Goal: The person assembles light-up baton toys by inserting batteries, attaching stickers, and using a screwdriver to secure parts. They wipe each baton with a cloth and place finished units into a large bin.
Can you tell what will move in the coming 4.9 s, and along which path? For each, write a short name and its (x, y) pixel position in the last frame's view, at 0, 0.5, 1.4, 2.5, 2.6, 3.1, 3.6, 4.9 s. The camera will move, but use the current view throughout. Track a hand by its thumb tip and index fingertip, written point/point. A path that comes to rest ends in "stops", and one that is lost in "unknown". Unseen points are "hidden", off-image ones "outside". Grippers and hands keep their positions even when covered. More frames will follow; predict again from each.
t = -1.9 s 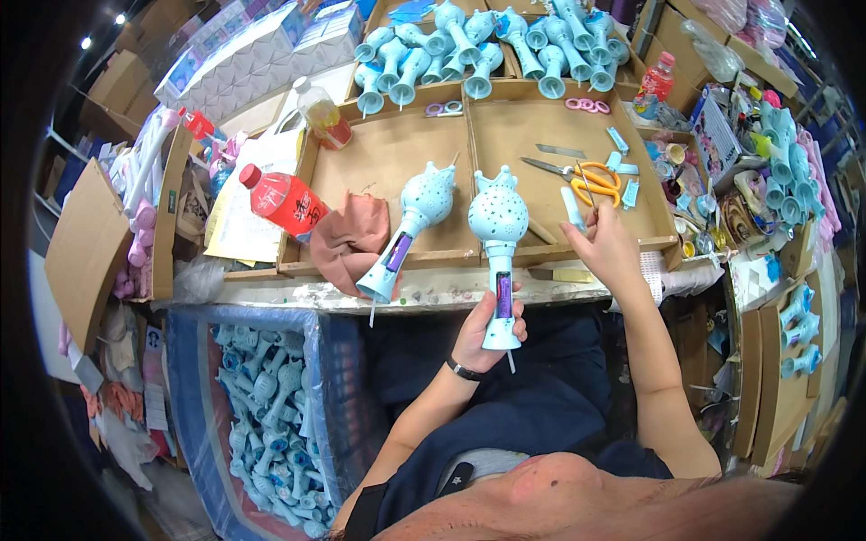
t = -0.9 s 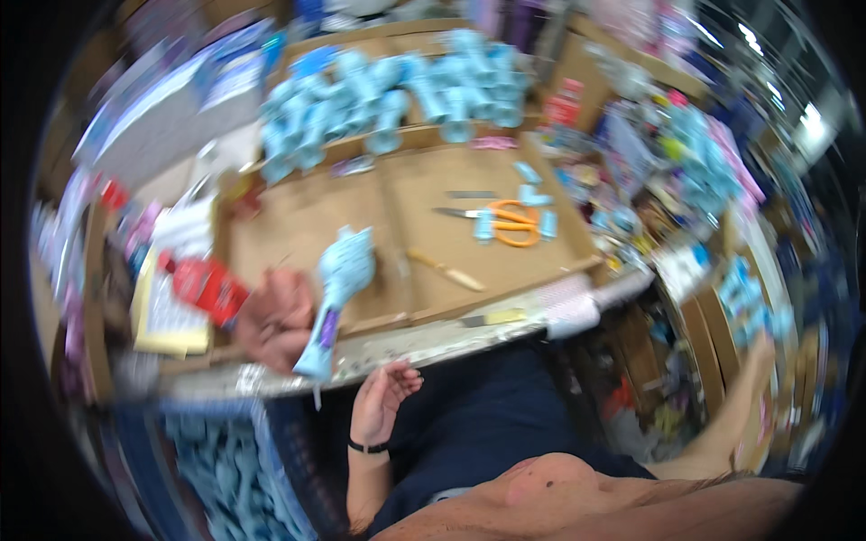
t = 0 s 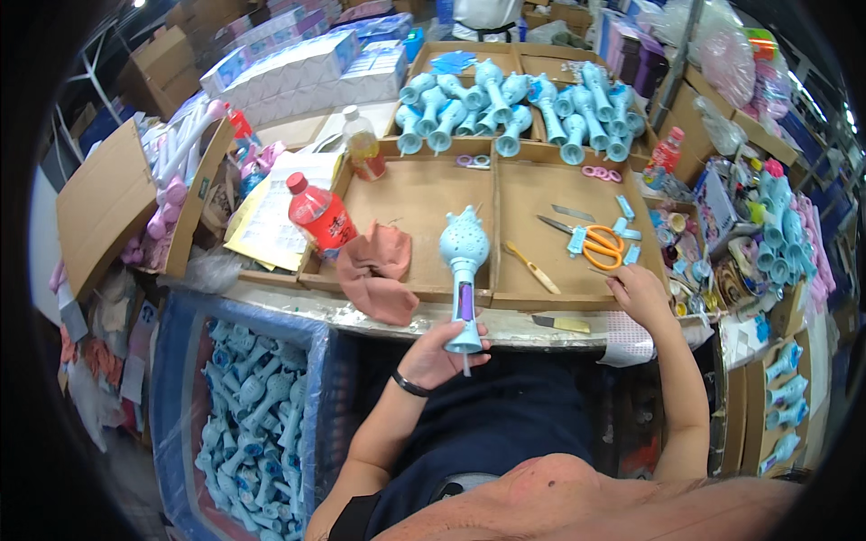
light blue crown baton toy: (464, 270) (462, 299) (472, 301) stops
purple battery: (465, 300) (470, 333) (482, 327) (496, 346) (500, 347) (491, 330) (487, 332) (481, 330)
left hand: (457, 324)/(476, 317) (468, 347)/(479, 330) (458, 326)/(480, 314) (473, 334)/(474, 322) (474, 335)/(477, 324) (471, 332)/(472, 320) (470, 338)/(474, 317) (479, 347)/(461, 308)
right hand: (612, 284)/(616, 280) (487, 349)/(476, 322) (481, 341)/(489, 320) (493, 342)/(499, 325) (494, 346)/(500, 327) (495, 355)/(493, 334) (493, 356)/(493, 336) (492, 350)/(486, 328)

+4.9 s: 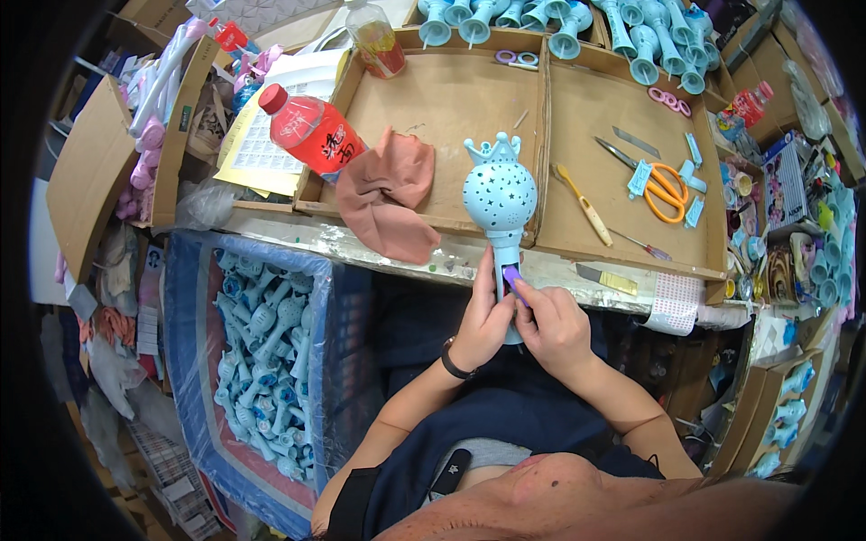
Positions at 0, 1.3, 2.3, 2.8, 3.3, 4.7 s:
purple battery: (516, 283) (509, 282) (514, 286) (520, 300) (537, 316) (519, 307)

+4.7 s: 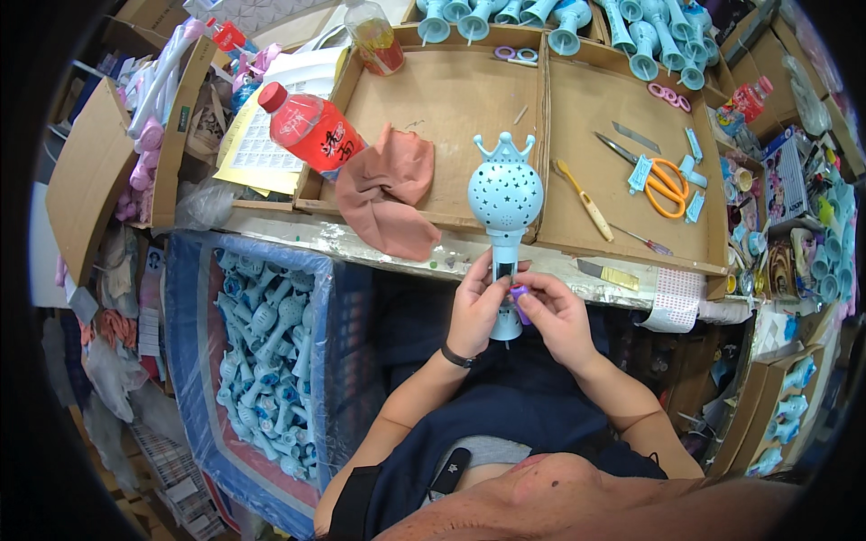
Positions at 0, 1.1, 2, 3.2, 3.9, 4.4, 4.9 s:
purple battery: (521, 303) (517, 320) (551, 292) (522, 283) (513, 291) (522, 285) (517, 280)
left hand: (506, 277)/(506, 245) (510, 281)/(506, 244) (509, 281)/(505, 244) (498, 275)/(498, 241) (509, 305)/(501, 243) (516, 309)/(510, 246) (519, 301)/(511, 240)
right hand: (520, 299)/(514, 283) (520, 313)/(513, 286) (554, 306)/(552, 280) (506, 292)/(523, 274) (512, 284)/(517, 270) (519, 278)/(546, 241) (512, 272)/(536, 243)

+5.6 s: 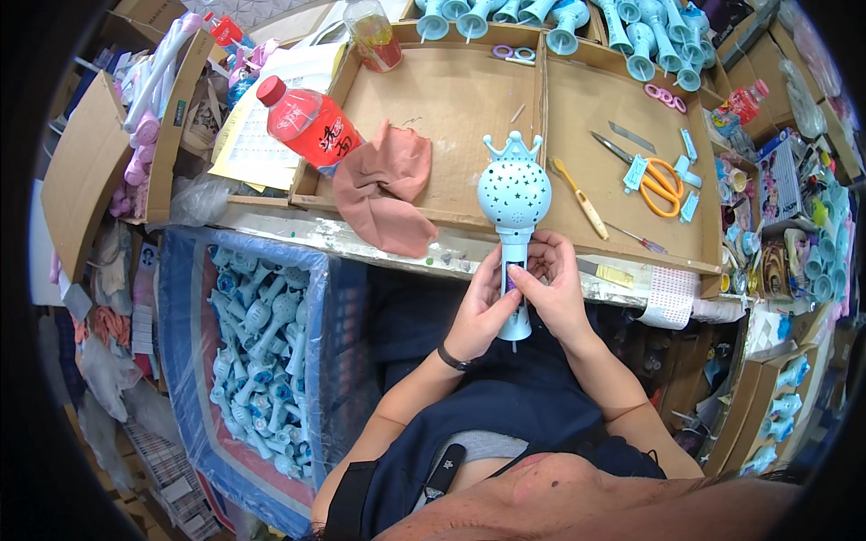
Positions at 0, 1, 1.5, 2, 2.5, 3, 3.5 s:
light blue battery cover: (635, 172) (635, 172) (635, 172) (635, 172) (635, 172) (634, 178) (640, 197)
left hand: (517, 293)/(505, 243) (509, 272)/(519, 253) (511, 267)/(527, 257) (517, 271)/(531, 259) (518, 271)/(531, 256) (509, 268)/(525, 254) (509, 266)/(528, 257)
right hand: (512, 269)/(531, 234) (543, 282)/(544, 264) (536, 302)/(547, 282) (513, 300)/(532, 278) (512, 295)/(530, 270) (638, 191)/(636, 170) (652, 195)/(652, 184)

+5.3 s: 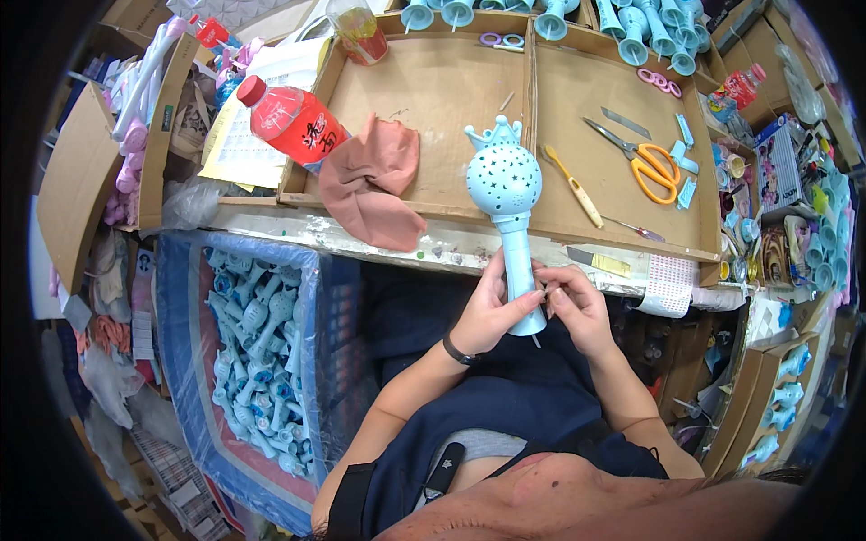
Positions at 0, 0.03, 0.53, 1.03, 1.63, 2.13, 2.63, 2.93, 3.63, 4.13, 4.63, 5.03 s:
light blue crown baton toy: (511, 226) (511, 226) (497, 225) (501, 229) (481, 220) (479, 223) stops
light blue battery cover: (524, 270) (523, 270) (512, 273) (511, 277) (494, 267) hidden hidden hidden hidden hidden hidden hidden
small screwdriver: (636, 230) (636, 230) (636, 230) (636, 230) (658, 221) (558, 308) (558, 310) (557, 304) (552, 309) (548, 309) (545, 302) (539, 307)
left hand: (535, 294)/(529, 252) (536, 294)/(530, 252) (511, 283)/(527, 244) (503, 286)/(524, 261) (493, 274)/(506, 249) (480, 264)/(503, 249) (484, 262)/(502, 246) (502, 273)/(471, 230) (497, 274)/(465, 227) (476, 265)/(465, 229) (469, 267)/(458, 229) (477, 272)/(462, 233)
right hand: (544, 301)/(538, 281) (550, 296)/(542, 274) (520, 317)/(523, 296) (508, 323)/(518, 304) (657, 221)/(666, 216) (571, 323)/(579, 310) (574, 322)/(579, 312) (573, 311)/(582, 305) (568, 316)/(577, 305) (560, 319)/(570, 312) (558, 305)/(562, 303) (552, 303)/(554, 319)

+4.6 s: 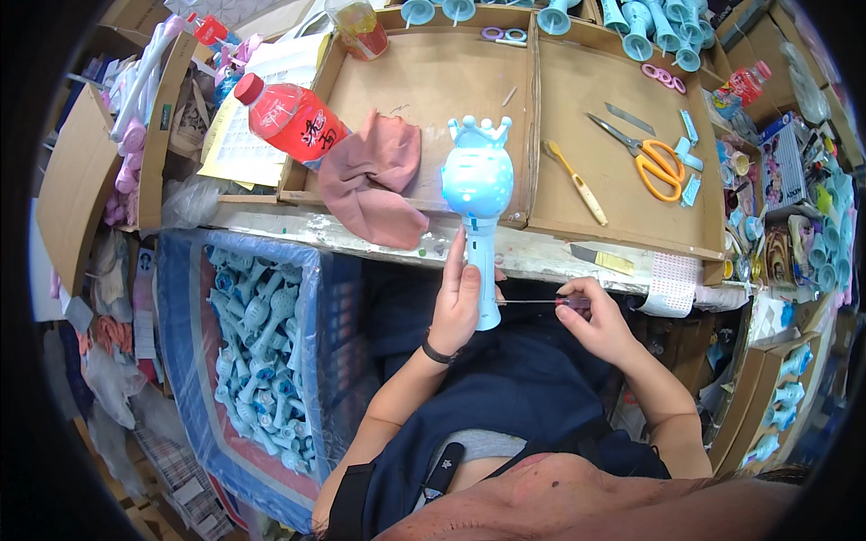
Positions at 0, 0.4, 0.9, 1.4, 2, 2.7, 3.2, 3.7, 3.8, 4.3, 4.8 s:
light blue crown baton toy: (479, 225) (484, 226) (482, 227) (485, 222) (486, 214) (470, 223) (469, 222) (464, 238) (465, 242) (533, 263) (511, 308)
small screwdriver: (548, 302) (542, 305) (541, 305) (540, 302) (519, 301) (513, 322) (514, 305) (637, 208) (632, 191) (612, 206) (612, 206)
left hand: (471, 265)/(460, 226) (479, 270)/(464, 230) (479, 270)/(464, 230) (478, 264)/(464, 223) (472, 251)/(469, 208) (458, 257)/(455, 217) (456, 259)/(451, 219) (442, 284)/(466, 252) (445, 293)/(464, 250) (513, 338)/(497, 279) (501, 326)/(476, 256)
right hand: (561, 303)/(565, 301) (555, 301)/(557, 317) (548, 295)/(548, 317) (548, 292)/(551, 311) (532, 297)/(536, 310) (519, 331)/(524, 322) (525, 294)/(518, 315) (644, 222)/(649, 219) (640, 203)/(646, 198) (514, 293)/(511, 271) (501, 352)/(500, 342)

